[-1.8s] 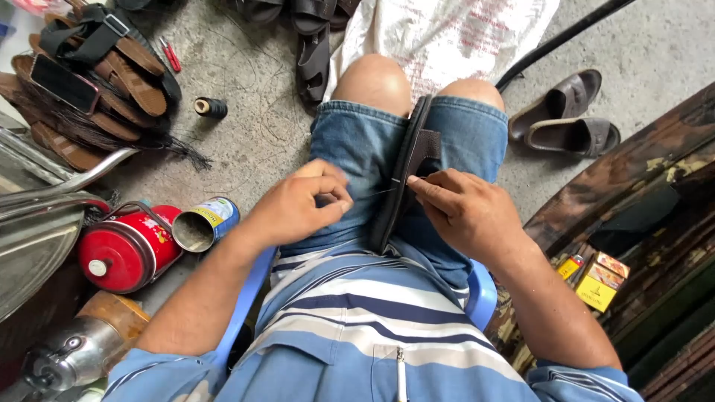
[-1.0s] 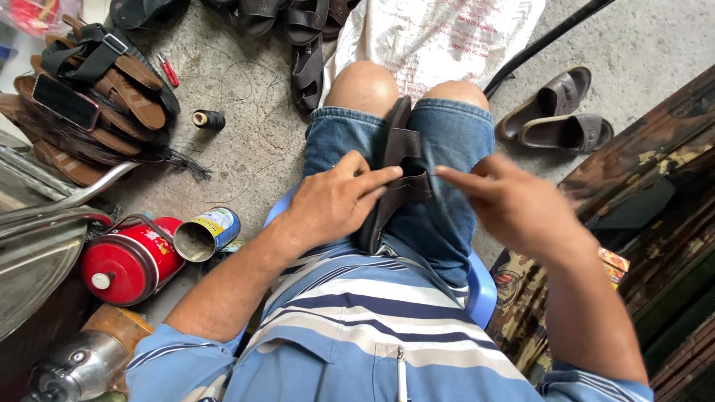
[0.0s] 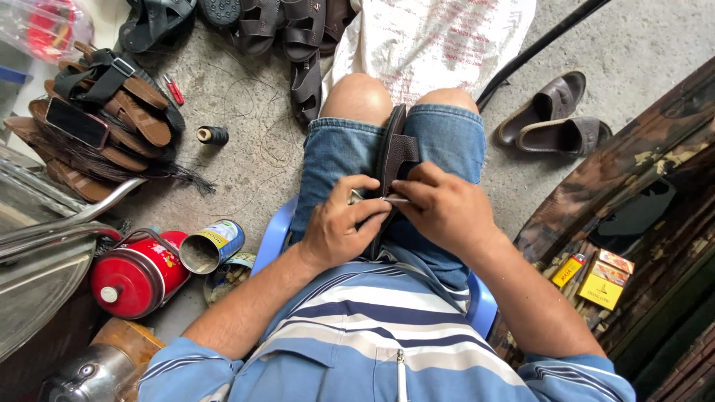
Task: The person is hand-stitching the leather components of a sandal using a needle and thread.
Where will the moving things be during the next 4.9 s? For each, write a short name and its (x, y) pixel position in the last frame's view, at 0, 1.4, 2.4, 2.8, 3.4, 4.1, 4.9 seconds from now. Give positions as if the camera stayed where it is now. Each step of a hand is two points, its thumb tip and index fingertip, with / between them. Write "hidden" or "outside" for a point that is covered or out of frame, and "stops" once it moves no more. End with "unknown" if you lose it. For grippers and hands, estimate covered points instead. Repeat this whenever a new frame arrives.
stitching awl needle: (397, 200) (407, 183) (394, 181) (396, 181) (389, 181) (382, 183) (429, 199)
left hand: (382, 214)/(387, 206) (375, 201)/(377, 177) (386, 208)/(379, 182) (385, 209)/(387, 189) (383, 211)/(386, 188) (364, 186)/(360, 172) (396, 192)/(399, 184)
right hand: (399, 203)/(398, 188) (413, 184)/(405, 185) (423, 191)/(395, 177) (423, 197)/(396, 181) (407, 191)/(392, 180) (403, 195)/(386, 182) (431, 224)/(423, 158)

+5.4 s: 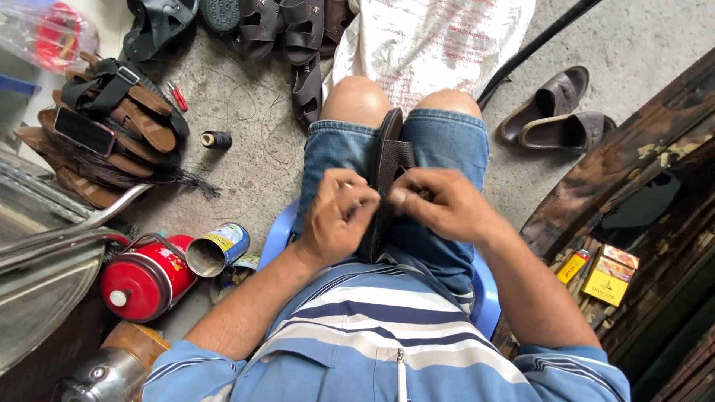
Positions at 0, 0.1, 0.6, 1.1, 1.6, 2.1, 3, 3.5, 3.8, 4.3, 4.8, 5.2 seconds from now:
dark brown leather slide sandal: (388, 182) (387, 179) (387, 185) (385, 187) (388, 188) (295, 108) (402, 170) (399, 191) (388, 188) (389, 185) stops
stitching awl needle: (411, 191) (391, 189) (398, 182) (406, 175) (406, 177) (391, 208) (510, 240) (460, 185) (400, 184) (393, 178) stops
left hand: (374, 200)/(375, 196) (379, 212)/(379, 207) (366, 213)/(366, 198) (304, 219)/(328, 230) (368, 201)/(374, 171) (295, 143)/(277, 101) (393, 203)/(386, 156) (299, 174)/(313, 168) (367, 201)/(371, 177) (386, 203)/(380, 179) (384, 203)/(382, 182) (386, 207)/(386, 187)
right hand: (393, 193)/(388, 194) (392, 196)/(397, 189) (676, 159)/(669, 119) (402, 182)/(404, 176) (403, 179)/(403, 174) (387, 215)/(378, 203) (492, 249)/(487, 242) (484, 210)/(465, 186) (423, 192)/(400, 179) (422, 188)/(397, 175) (425, 186)/(395, 174) (427, 194)/(395, 180)

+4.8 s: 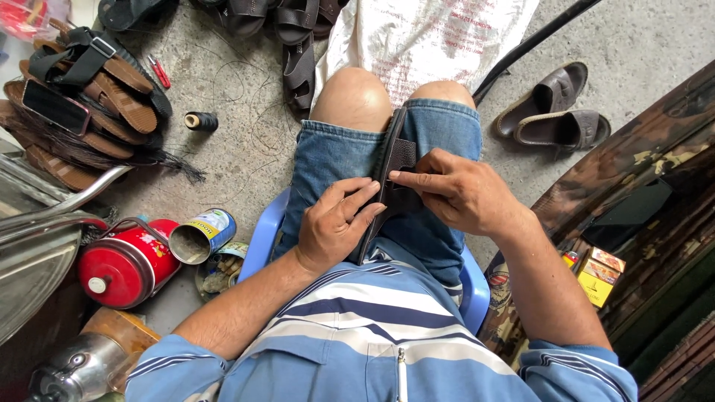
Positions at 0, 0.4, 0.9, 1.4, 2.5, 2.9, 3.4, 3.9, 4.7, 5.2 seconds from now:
stitching awl needle: (391, 180) (393, 181) (388, 178) (387, 183) (424, 183) (411, 203) (425, 178) (425, 190) (413, 183) (406, 178)
left hand: (380, 205)/(379, 183) (381, 209)/(383, 188) (384, 210)/(385, 187) (359, 209)/(364, 207) (399, 195)/(407, 186) (390, 199)/(394, 188) (391, 190)/(395, 180) (377, 185)/(382, 181) (362, 211)/(368, 177) (316, 215)/(334, 240)
right hand: (423, 189)/(393, 176) (425, 197)/(392, 181) (409, 188)/(391, 177) (409, 195)/(393, 182) (453, 208)/(429, 176) (416, 194)/(417, 188) (405, 184)/(404, 170) (406, 191)/(398, 190) (592, 137)/(564, 156) (407, 180)/(402, 170)

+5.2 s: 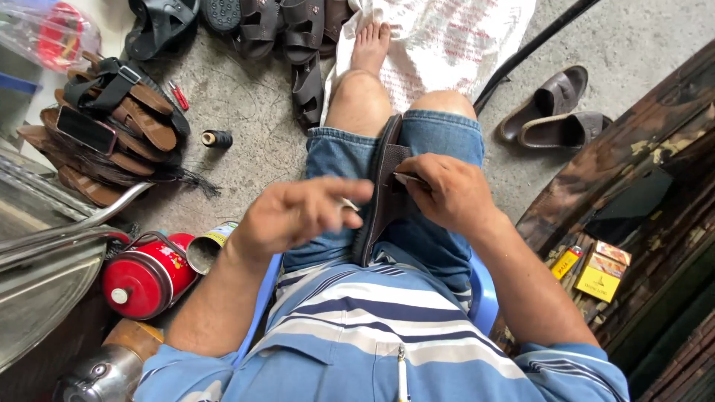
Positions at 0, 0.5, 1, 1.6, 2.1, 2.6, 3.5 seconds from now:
stitching awl needle: (404, 175) (402, 175) (393, 174) (386, 176) (384, 178) (383, 180) (397, 183)
left hand: (317, 204)/(334, 228) (366, 192)/(372, 172) (351, 180)/(355, 156) (375, 199)/(372, 177) (379, 204)/(378, 184) (342, 204)/(347, 196) (353, 195)/(393, 170)
right hand: (405, 177)/(399, 167) (401, 175)/(397, 166) (414, 186)/(397, 167) (415, 183)/(385, 171) (409, 186)/(385, 176) (409, 193)/(395, 182) (424, 211)/(396, 181)

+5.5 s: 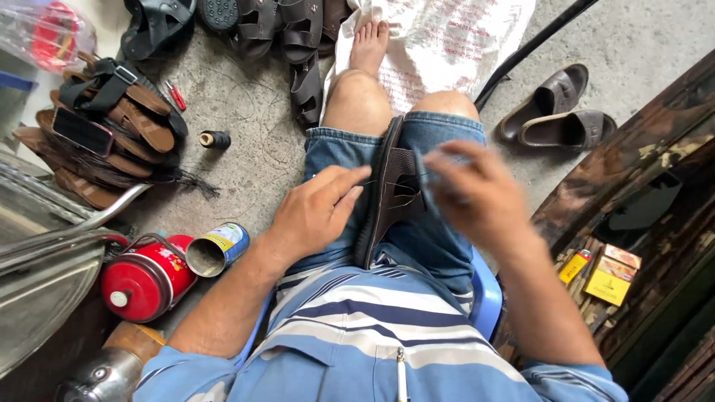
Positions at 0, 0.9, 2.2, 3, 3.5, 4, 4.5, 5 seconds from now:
stitching awl needle: hidden (407, 175) (384, 173) (379, 174) (393, 180) (418, 165) (401, 185) (404, 179)
left hand: (356, 191)/(368, 169) (353, 192)/(367, 173) (376, 199)/(377, 181) (357, 191)/(366, 186) (357, 192)/(393, 164) (398, 184)/(399, 175) (381, 200)/(384, 194) (360, 194)/(365, 180)
right hand: (440, 175)/(438, 167) (405, 178)/(404, 167) (411, 190)/(385, 173) (408, 191)/(390, 177) (422, 199)/(395, 176) (443, 200)/(422, 155) (399, 191)/(406, 186) (570, 128)/(573, 110)

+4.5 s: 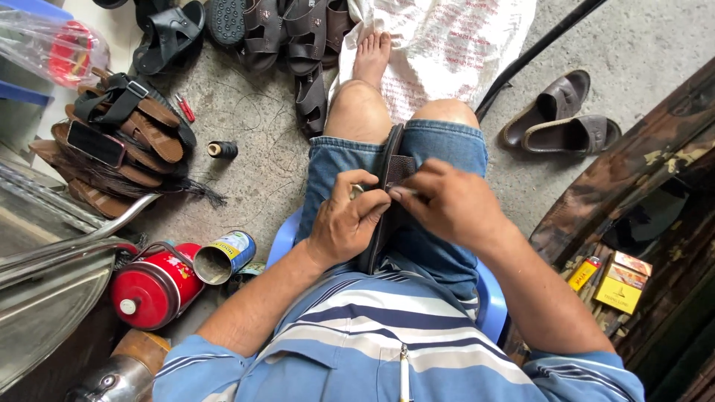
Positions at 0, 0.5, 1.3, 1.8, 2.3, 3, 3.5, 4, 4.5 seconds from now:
stitching awl needle: (402, 191) (405, 185) (410, 176) (404, 175) (392, 175) (391, 173) (393, 175) (391, 176) (382, 177)
left hand: (383, 206)/(386, 200) (362, 200)/(367, 187) (370, 199)/(374, 172) (296, 145)/(297, 135) (381, 200)/(374, 178) (385, 203)/(385, 182) (392, 213)/(384, 184) (386, 212)/(381, 185) (383, 210)/(381, 186)
right hand: (400, 197)/(408, 191) (567, 133)/(569, 115) (409, 175)/(404, 169) (426, 185)/(407, 166) (420, 185)/(392, 171) (406, 179)/(393, 174) (413, 187)/(396, 175) (419, 186)/(392, 173) (403, 181)/(393, 177)

